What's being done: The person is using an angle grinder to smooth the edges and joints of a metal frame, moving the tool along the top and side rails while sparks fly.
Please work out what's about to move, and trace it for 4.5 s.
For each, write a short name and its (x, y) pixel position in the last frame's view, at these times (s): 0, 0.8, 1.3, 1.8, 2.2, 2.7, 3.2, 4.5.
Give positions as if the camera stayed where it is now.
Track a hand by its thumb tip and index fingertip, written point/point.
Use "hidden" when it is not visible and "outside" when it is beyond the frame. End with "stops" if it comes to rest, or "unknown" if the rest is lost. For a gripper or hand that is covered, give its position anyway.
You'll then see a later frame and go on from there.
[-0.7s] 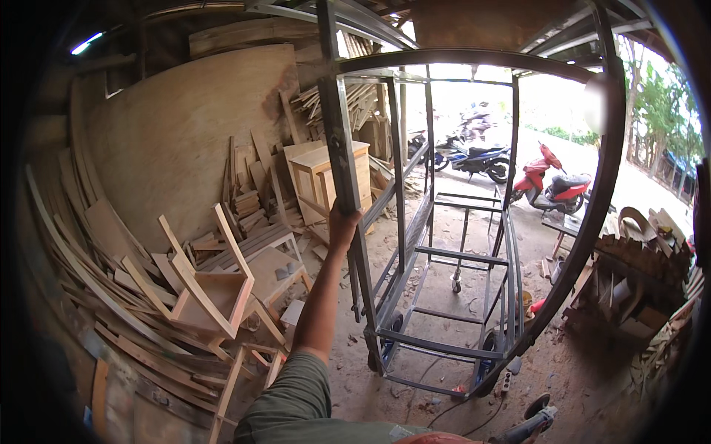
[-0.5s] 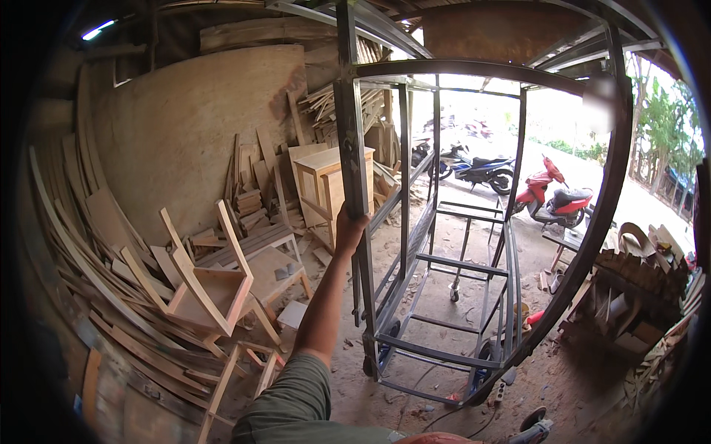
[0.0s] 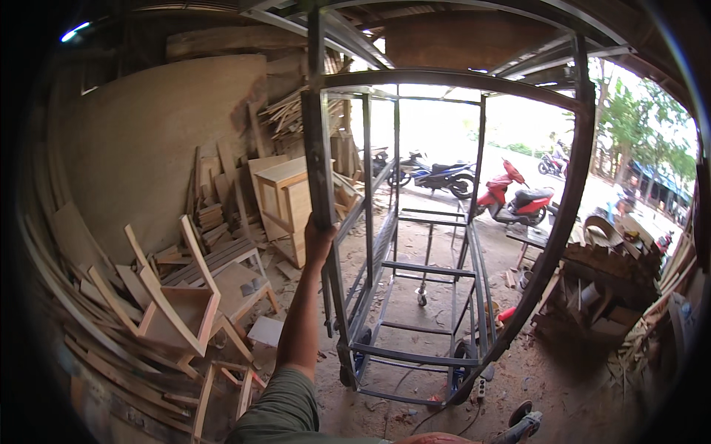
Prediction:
angle grinder: (520, 427) outside outside outside outside outside (615, 393) (581, 282)
left hand: (338, 226)/(330, 214) (338, 226)/(327, 213) (341, 226)/(328, 214) (335, 222)/(325, 215) (400, 310)/(374, 293) (470, 442)/(468, 429) (527, 397)/(524, 390) (530, 381)/(527, 389)
right hand: (530, 397)/(510, 397) outside outside outside outside unknown

